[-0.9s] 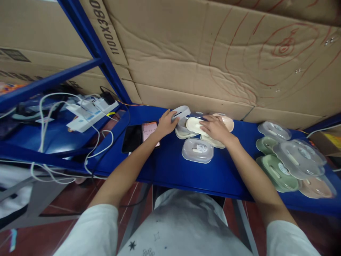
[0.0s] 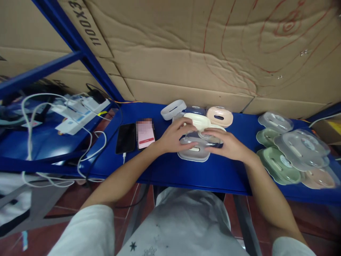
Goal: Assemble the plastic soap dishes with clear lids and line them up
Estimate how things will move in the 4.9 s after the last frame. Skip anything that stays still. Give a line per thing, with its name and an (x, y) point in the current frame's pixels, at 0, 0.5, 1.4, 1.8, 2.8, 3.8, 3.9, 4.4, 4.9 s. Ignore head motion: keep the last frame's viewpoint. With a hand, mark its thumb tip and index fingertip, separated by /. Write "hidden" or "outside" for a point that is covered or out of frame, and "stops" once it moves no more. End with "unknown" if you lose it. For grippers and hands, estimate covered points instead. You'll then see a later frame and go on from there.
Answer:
clear lid with sticker: (201, 140) (207, 130) (202, 128) (201, 129) hidden hidden hidden hidden hidden
gray slotted soap dish insert: (194, 151) (198, 150) (175, 105) stops
cream soap dish base: hidden hidden (194, 153) (194, 153) (196, 140) (195, 115) (194, 115) hidden hidden
clear lid with sticker: (302, 149) (302, 149) (302, 149) (302, 149) (302, 149) (280, 137) (261, 128) (188, 100) (195, 101)
gray slotted soap dish insert: (301, 151) (301, 151) (301, 151) (301, 151) (301, 151) (278, 139) (259, 130) (185, 106) (181, 112)
cream soap dish base: hidden hidden hidden hidden hidden hidden hidden (182, 113) (174, 113)
left hand: (198, 143)/(197, 134) (194, 161)/(199, 155) (177, 115)/(180, 110) (174, 112)/(175, 107) (172, 112)/(171, 102) (187, 124)/(191, 117) (191, 131)/(193, 115) (178, 109)/(175, 101) (180, 114)/(174, 97)
right hand: (206, 148)/(202, 133) (212, 128)/(211, 114) (206, 137)/(201, 126) (206, 131)/(200, 126) (199, 154)/(196, 139) (266, 140)/(281, 122) (249, 137)/(262, 114) (185, 103)/(183, 85) (186, 107)/(188, 88)

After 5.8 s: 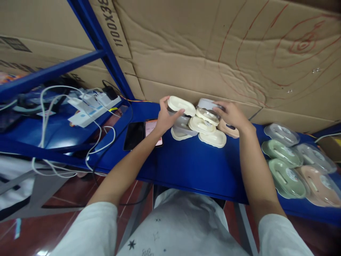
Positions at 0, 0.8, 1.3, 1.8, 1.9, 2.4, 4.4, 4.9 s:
gray slotted soap dish insert: (209, 105) (215, 113) stops
clear lid with sticker: (288, 178) (283, 176) (245, 161) (209, 99) (208, 101) hidden hidden hidden
green slotted soap dish insert: (287, 180) (281, 178) (243, 162) (185, 103) (181, 104) (189, 104) (230, 107) (230, 107)
clear plastic lid: (283, 152) (283, 152) (283, 152) (283, 152) (283, 152) (283, 152) (278, 151) (248, 148)
green slotted soap dish insert: (282, 154) (282, 154) (282, 154) (282, 154) (282, 154) (282, 154) (278, 153) (247, 149)
left hand: (185, 110)/(170, 97) (186, 116)/(181, 100) (206, 151)/(214, 130) (184, 108)/(174, 91) (183, 107)/(170, 89) (184, 109)/(173, 90) (190, 121)/(191, 110) (200, 138)/(206, 125)
right hand: (213, 107)/(209, 105) (290, 173)/(301, 156) (238, 170)/(251, 149) (201, 106)/(205, 88) (200, 106)/(204, 90) (194, 111)/(189, 103) (266, 145)/(270, 136) (243, 157)/(248, 137)

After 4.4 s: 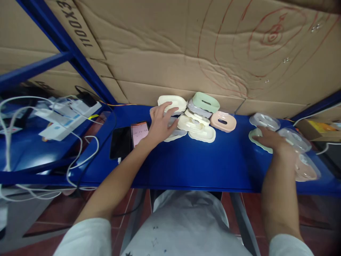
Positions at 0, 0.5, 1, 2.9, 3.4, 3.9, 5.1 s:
clear plastic lid: (263, 139) (236, 139) (176, 91) hidden hidden hidden hidden
green slotted soap dish insert: (262, 141) (234, 141) (166, 100) (180, 95) stops
cream soap dish base: hidden hidden (158, 108) (149, 104) (149, 109) stops
clear lid with sticker: (265, 121) (265, 121) (265, 121) (265, 121) (264, 122) (252, 122) hidden
gray slotted soap dish insert: (264, 122) (264, 122) (264, 122) (264, 122) (263, 124) (251, 124) (241, 111)
cream soap dish base: hidden hidden hidden hidden hidden (249, 127) (243, 131)
left hand: (177, 120)/(177, 109) (188, 136)/(193, 123) (169, 112)/(153, 88) (150, 106)/(148, 103) (152, 103)/(145, 96) (165, 108)/(161, 100) (171, 118)/(173, 118)
right hand: (252, 134)/(255, 126) (233, 149)/(235, 129) (176, 106)/(176, 85) (183, 95)/(180, 88) (250, 119)/(254, 111) (249, 125)/(257, 117) (246, 118)/(244, 114)

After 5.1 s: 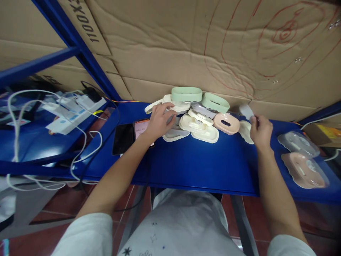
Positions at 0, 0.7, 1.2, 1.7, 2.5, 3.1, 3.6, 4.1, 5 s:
clear lid with sticker: (305, 169) (297, 165) (236, 157) (231, 148) stops
pink slotted soap dish insert: (304, 171) (295, 167) (230, 170) (221, 169) (226, 138) stops
cream soap dish base: hidden hidden hidden (219, 176) (215, 169) (230, 125) (225, 125) stops
clear lid with sticker: (299, 144) (299, 144) (299, 144) (299, 144) (299, 144) (299, 144) (299, 144) (270, 139) (221, 131)
gray slotted soap dish insert: (298, 145) (298, 145) (298, 145) (298, 145) (298, 145) (298, 145) (298, 145) (266, 147) (203, 150)
left hand: (175, 116)/(176, 116) (176, 117)/(178, 117) (177, 118)/(179, 119) (177, 119)/(179, 120) (177, 118)/(179, 119) (177, 118)/(179, 119) (177, 119)/(179, 119) (176, 117)/(178, 118) (196, 155)/(208, 132)
right hand: (251, 119)/(250, 115) (283, 156)/(300, 149) (234, 158)/(231, 148) (223, 184)/(217, 168) (221, 164)/(218, 153) (231, 138)/(228, 133) (261, 131)/(266, 120) unknown

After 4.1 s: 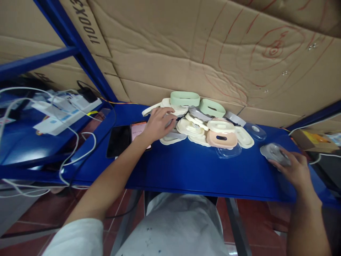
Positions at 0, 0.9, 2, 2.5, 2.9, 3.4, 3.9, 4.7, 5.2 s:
clear lid with sticker: (263, 145) (218, 135) (219, 129) stops
gray slotted soap dish insert: (257, 152) (202, 153) (204, 150) (193, 109) (185, 98) (183, 102) stops
cream soap dish base: hidden hidden (202, 163) (198, 161) (220, 112) (214, 111) stops
gray slotted soap dish insert: (173, 135) (173, 135) (173, 135) (173, 135) (173, 135) (178, 136) (184, 145) (210, 160) (197, 169)
cream soap dish base: (172, 141) (172, 141) (172, 141) (172, 141) (172, 141) (175, 143) (180, 156) (193, 173) (194, 180)
left hand: (175, 121)/(177, 121) (193, 158)/(206, 135) (197, 158)/(198, 156) (187, 123)/(191, 117) (181, 106)/(185, 100) (176, 133)/(176, 128) (173, 158)/(182, 150) (182, 184)/(185, 181) (183, 184)/(186, 165)

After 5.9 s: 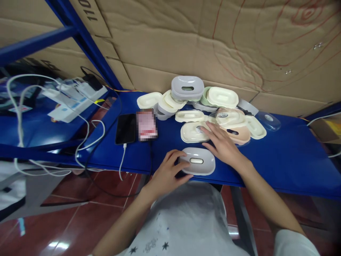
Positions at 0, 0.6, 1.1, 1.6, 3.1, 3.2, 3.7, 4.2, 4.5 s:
clear lid with sticker: (196, 131) (202, 136) (196, 157) (196, 158) (280, 153) stops
cream soap dish base: (190, 116) (190, 116) (190, 116) (190, 116) (199, 139) (199, 138) (217, 149) (217, 158) (210, 166)
cream soap dish base: (195, 133) (195, 133) (195, 133) (195, 133) (198, 164) (197, 164) (185, 145) stops
pink slotted soap dish insert: (236, 134) (236, 134) (236, 134) (236, 134) (236, 134) (236, 134) (236, 134) (241, 130) (237, 144)
gray slotted soap dish insert: (197, 161) (194, 156) (195, 160) (196, 160) (266, 153) stops
left hand: (190, 173)/(191, 166) (189, 170)/(189, 154) (190, 173)/(188, 150) (190, 173)/(190, 153) (192, 174)/(191, 174) (191, 174)/(190, 174) (183, 158)/(186, 152) (204, 172)/(211, 171) (197, 177)/(206, 176)
right hand: (204, 144)/(200, 129) (211, 148)/(206, 141) (204, 171)/(201, 157) (207, 175)/(202, 162) (206, 151)/(201, 148) (208, 151)/(201, 148) (226, 163)/(218, 156) (243, 139)/(240, 133) (238, 156)/(235, 148)

